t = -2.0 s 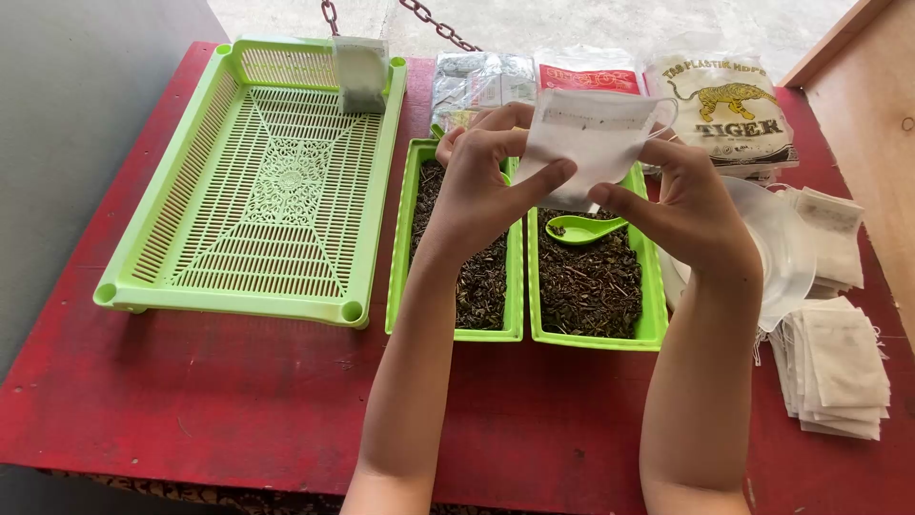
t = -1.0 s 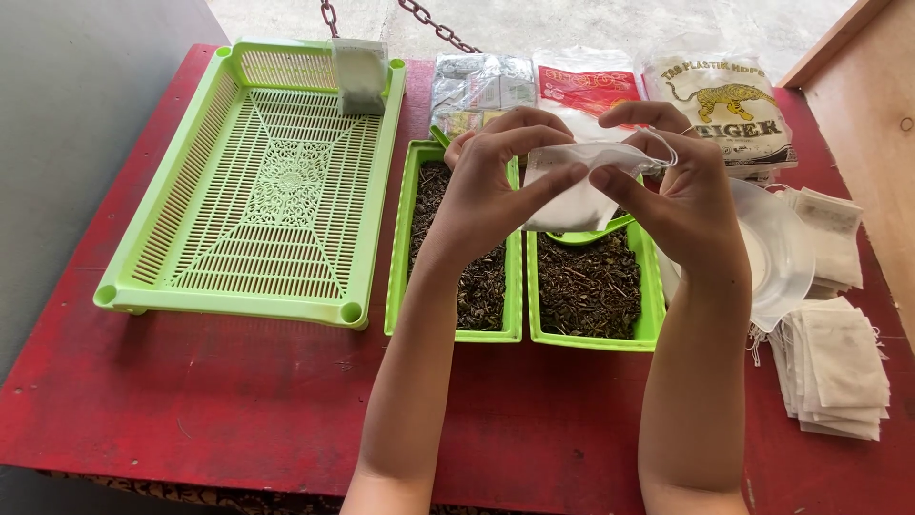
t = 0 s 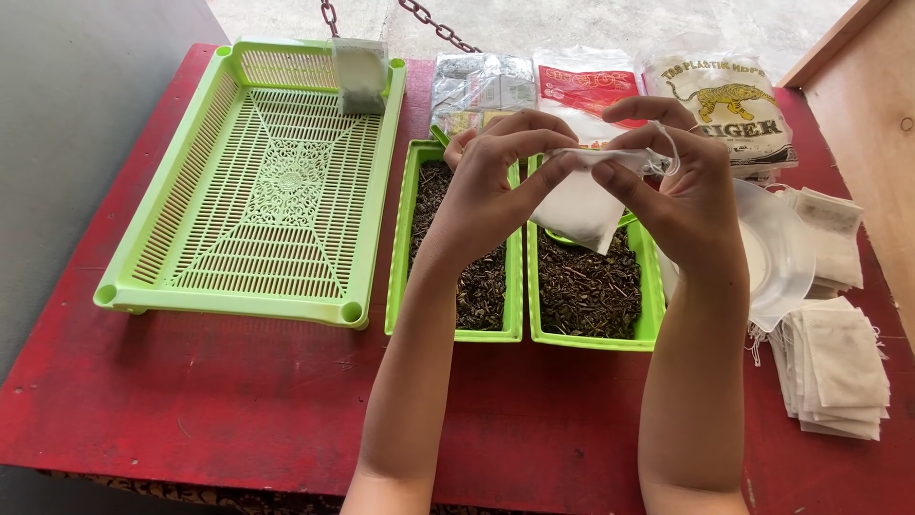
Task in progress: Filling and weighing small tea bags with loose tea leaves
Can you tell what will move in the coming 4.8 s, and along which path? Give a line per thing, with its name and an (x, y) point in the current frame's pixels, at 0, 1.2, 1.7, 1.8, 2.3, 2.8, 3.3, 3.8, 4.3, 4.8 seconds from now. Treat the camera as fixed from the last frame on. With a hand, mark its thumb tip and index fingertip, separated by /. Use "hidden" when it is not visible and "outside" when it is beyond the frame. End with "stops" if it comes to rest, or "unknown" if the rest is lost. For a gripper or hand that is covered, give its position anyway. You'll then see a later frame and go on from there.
white drawstring tea bag: (583, 197) (578, 194) (583, 185) (585, 184) (574, 170) (570, 179) (572, 176) (568, 192) (563, 208) (561, 194)
left hand: (580, 164)/(581, 158) (587, 176)/(574, 173) (593, 182)/(541, 145) (598, 193)/(565, 164) (567, 153)/(556, 151) (565, 158)/(557, 152) (563, 151)/(553, 151) (571, 175)/(566, 159) (577, 175)/(572, 179) (567, 168)/(562, 164)
right hand: (595, 164)/(605, 160) (595, 169)/(608, 163) (599, 161)/(616, 160) (593, 165)/(619, 163) (643, 141)/(610, 138) (595, 160)/(604, 149) (599, 171)/(618, 155) (595, 169)/(609, 162) (579, 178)/(586, 166) (588, 171)/(595, 166)

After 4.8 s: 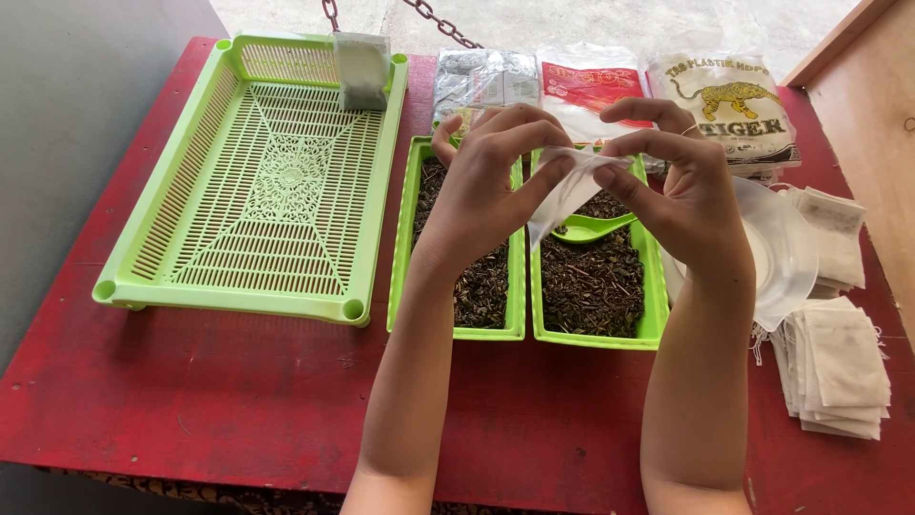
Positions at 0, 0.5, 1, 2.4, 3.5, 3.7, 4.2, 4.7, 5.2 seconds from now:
white drawstring tea bag: (566, 192) (580, 190) (582, 173) (560, 167) (561, 166) (563, 168) (564, 171) (543, 211) (557, 214)
green plastic spoon: (595, 227) (595, 227) (595, 227) (599, 215) (592, 209) (595, 226) (617, 214) (643, 188) (639, 179)
left hand: (573, 165)/(568, 162) (608, 240)/(597, 160) (561, 207)/(574, 181) (529, 193)/(538, 169) (529, 195)/(537, 171) (530, 196)/(538, 174) (533, 198)/(540, 172) (491, 230)/(502, 229) (533, 238)/(528, 249)
right hand: (594, 169)/(601, 163) (610, 183)/(616, 170) (631, 179)/(629, 132) (612, 202)/(614, 190) (604, 193)/(609, 192) (604, 211)/(606, 213) (632, 180)/(654, 222) (701, 137)/(701, 161) (691, 139)/(693, 159)

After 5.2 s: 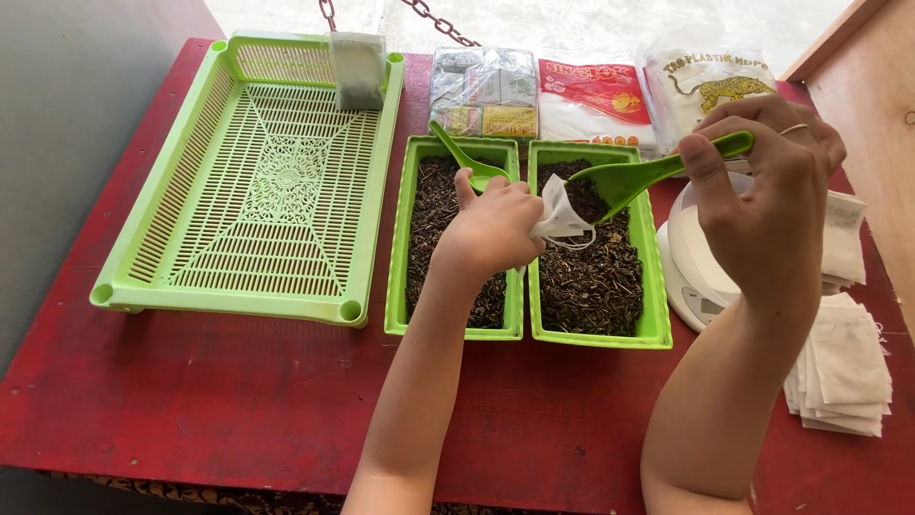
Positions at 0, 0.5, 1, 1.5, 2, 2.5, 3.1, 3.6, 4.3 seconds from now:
white drawstring tea bag: (555, 213) (557, 193) (550, 176) (553, 177) (560, 172) (565, 148) (573, 158) (581, 146) (588, 109)
green plastic spoon: (635, 177) (628, 149) (676, 121) (606, 229) stops
left hand: (531, 237)/(526, 248) (559, 220)/(555, 212) (548, 207)/(530, 208) (545, 206)/(526, 202) (554, 198)/(539, 194) (591, 198)/(549, 155) (564, 206)/(540, 192) (564, 194)/(554, 174) (567, 178)/(558, 174)
right hand: (687, 137)/(690, 156) (668, 166)/(673, 150) (747, 94)/(748, 124) (625, 189)/(657, 224) (604, 212)/(609, 176) (584, 156)/(602, 149) (619, 131)/(622, 131) (580, 167)/(578, 149) (571, 178)/(578, 164)

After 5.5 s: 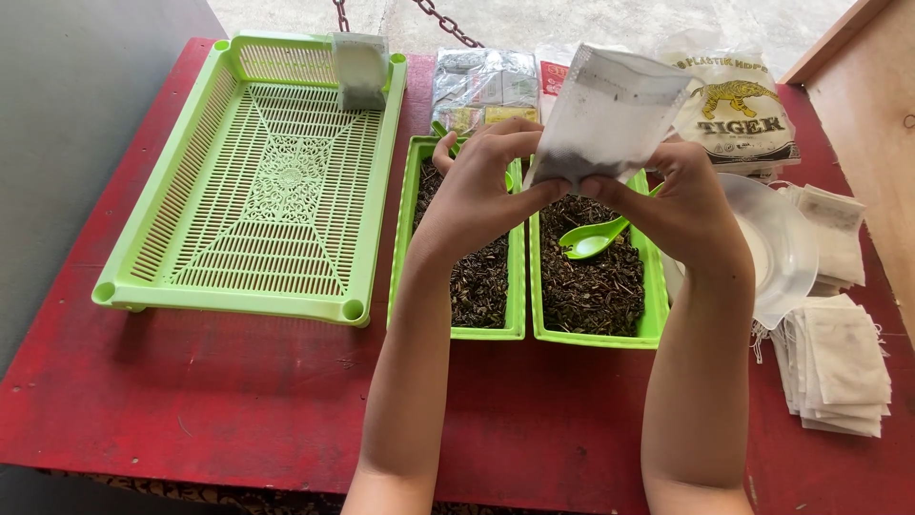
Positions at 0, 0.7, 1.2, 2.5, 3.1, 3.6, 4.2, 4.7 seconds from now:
white drawstring tea bag: (606, 117) (604, 149) (612, 131) (607, 138) (589, 138) (573, 144) (584, 144) (591, 138)
left hand: (574, 183)/(571, 161) (579, 175)/(580, 171) (588, 165)/(581, 155) (594, 205)/(590, 174) (581, 171)/(575, 159) (576, 168)/(573, 146) (585, 174)/(580, 154) (566, 147)/(571, 134)
right hand: (574, 189)/(581, 178) (578, 165)/(594, 165) (593, 150)/(604, 151) (578, 172)/(596, 171) (577, 168)/(586, 162) (577, 163)/(587, 168) (583, 174)/(587, 144) (603, 169)/(605, 124)

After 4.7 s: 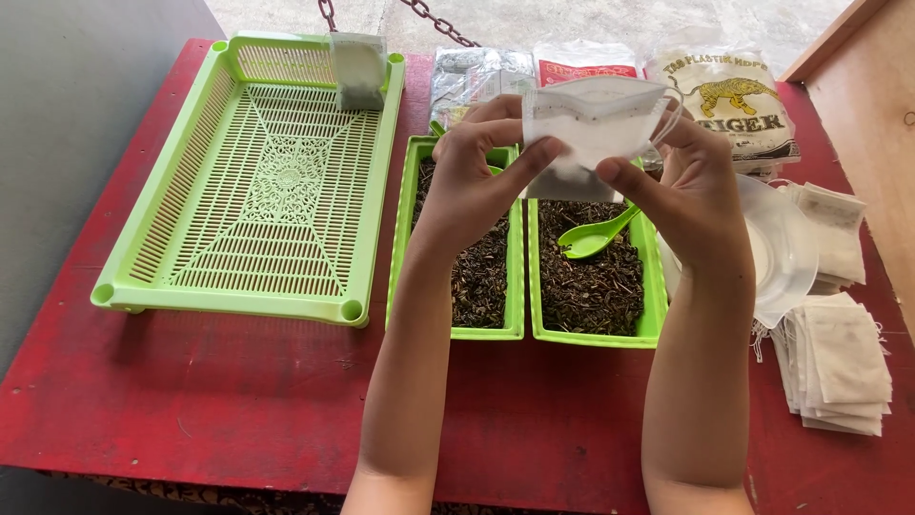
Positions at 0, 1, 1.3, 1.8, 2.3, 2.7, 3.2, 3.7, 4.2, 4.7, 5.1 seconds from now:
white drawstring tea bag: (589, 137) (600, 132) (601, 149) (582, 157) (574, 154) (574, 156) (561, 151) (564, 156) (569, 164) (563, 162) (566, 156)
left hand: (563, 147)/(569, 134) (573, 160)/(559, 173) (563, 164)/(574, 153) (559, 180)/(555, 165) (562, 177)/(545, 176) (561, 176)/(553, 159) (543, 163)/(538, 153) (534, 152)/(541, 145) (551, 150)/(548, 136) (556, 135)/(551, 126) (551, 138)/(550, 133)
right hand: (601, 168)/(602, 123) (596, 163)/(591, 138) (601, 153)/(609, 117) (574, 172)/(567, 156) (568, 172)/(568, 159) (558, 172)/(563, 162) (549, 168)/(558, 169) (573, 162)/(578, 154) (590, 140)/(576, 145) (584, 144)/(578, 132) (591, 137)/(581, 137)

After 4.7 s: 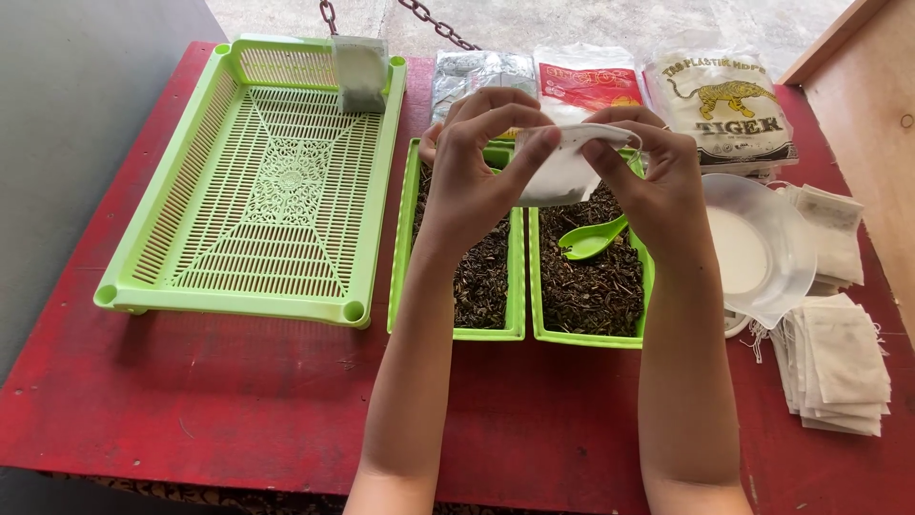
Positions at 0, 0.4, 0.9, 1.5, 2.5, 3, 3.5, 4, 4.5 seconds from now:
white drawstring tea bag: (565, 163) (567, 158) (553, 157) (666, 162) (776, 205) (757, 197) (757, 200) (747, 202) (783, 179)
left hand: (558, 137)/(552, 128) (552, 140)/(551, 135) (518, 136)/(518, 137) (635, 139)/(630, 143) (742, 180)/(738, 167) (725, 167)/(715, 154) (741, 167)/(728, 166) (714, 162)/(717, 161) (745, 146)/(741, 155)
right hand: (585, 146)/(579, 133) (592, 139)/(582, 139) (588, 140)/(590, 138) (709, 150)/(722, 141) (812, 210)/(817, 201) (847, 216)/(847, 205) (815, 192)/(809, 192) (788, 179)/(787, 184) (828, 175)/(832, 175)

